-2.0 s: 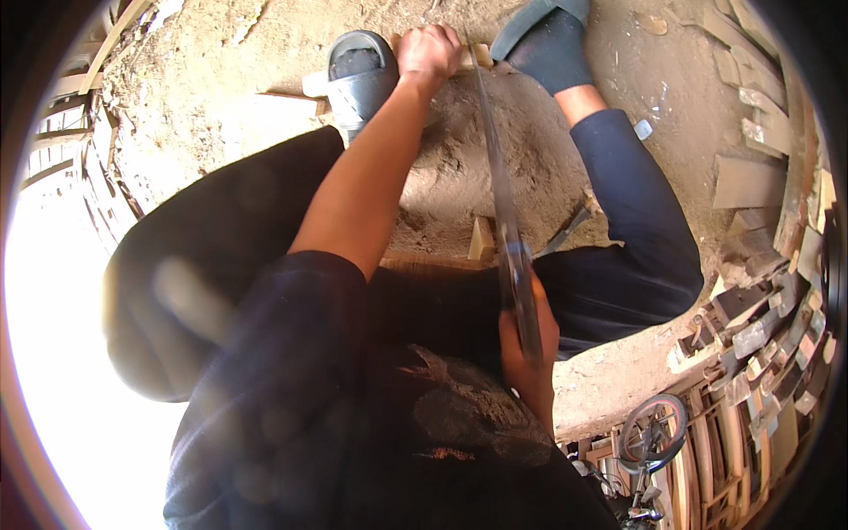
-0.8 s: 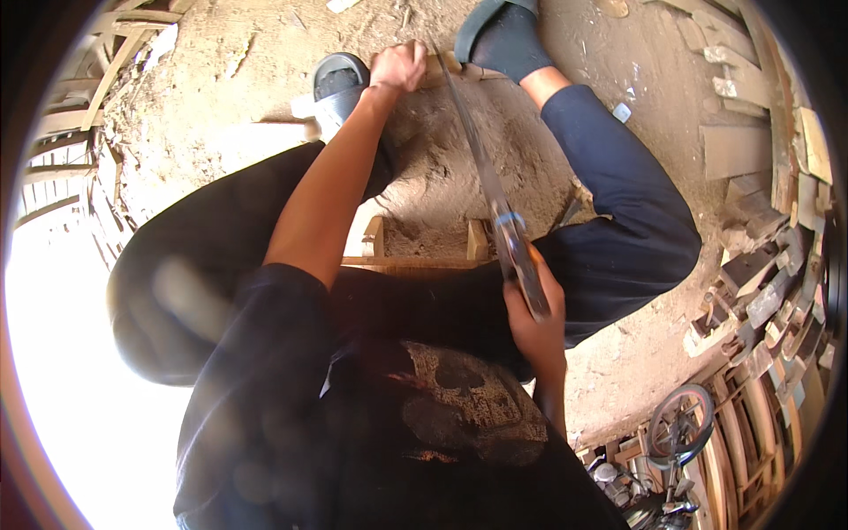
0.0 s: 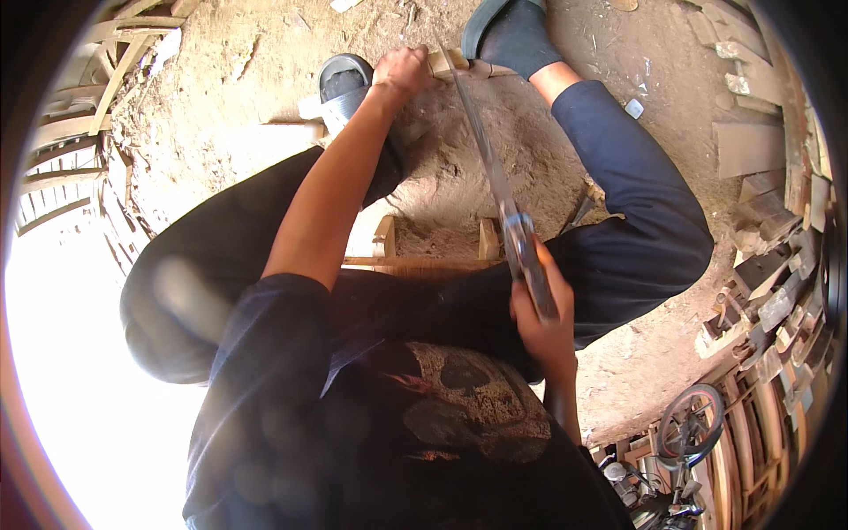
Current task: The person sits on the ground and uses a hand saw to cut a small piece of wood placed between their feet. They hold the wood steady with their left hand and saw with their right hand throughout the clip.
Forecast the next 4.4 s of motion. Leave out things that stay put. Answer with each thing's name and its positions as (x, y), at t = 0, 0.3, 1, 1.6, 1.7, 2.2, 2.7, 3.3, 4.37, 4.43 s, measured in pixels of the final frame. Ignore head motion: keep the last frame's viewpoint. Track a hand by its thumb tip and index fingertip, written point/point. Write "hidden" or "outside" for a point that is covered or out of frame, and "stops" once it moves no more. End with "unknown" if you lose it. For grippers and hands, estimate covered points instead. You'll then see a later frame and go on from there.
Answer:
hand saw: (505, 199) (502, 183) (495, 183) (493, 215) (487, 166) (490, 176) (493, 206) (482, 140) (500, 174) (491, 162)
right hand: (518, 289)/(529, 241) (512, 270)/(522, 220) (509, 278)/(523, 223) (494, 290)/(512, 235) (486, 266)/(506, 212) (490, 267)/(507, 215) (495, 280)/(508, 230) (503, 222)/(504, 179) (523, 304)/(525, 261) (510, 271)/(509, 227)

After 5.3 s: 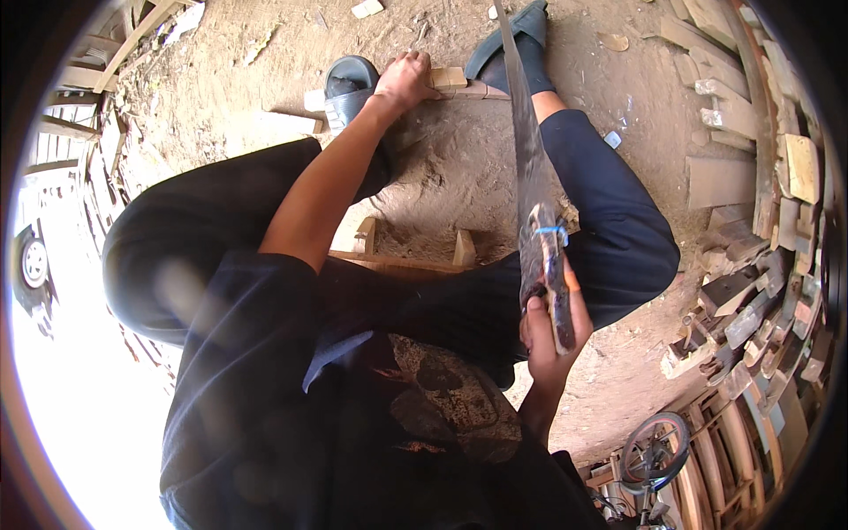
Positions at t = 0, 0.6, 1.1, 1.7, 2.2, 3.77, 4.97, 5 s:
hand saw: (537, 199) (519, 175) (485, 150) (487, 171) (502, 236) (474, 181) (482, 196) (482, 195)
left hand: (441, 94)/(425, 61) (431, 88)/(425, 74) (432, 94)/(421, 67) (444, 101)/(421, 79) (440, 98)/(417, 80) (445, 97)/(430, 78) stops
right hand: (536, 300)/(555, 259) (520, 259)/(538, 222) (495, 226)/(511, 190) (494, 250)/(509, 210) (511, 315)/(525, 263) (460, 263)/(492, 217) (489, 286)/(513, 239) (486, 283)/(510, 237)

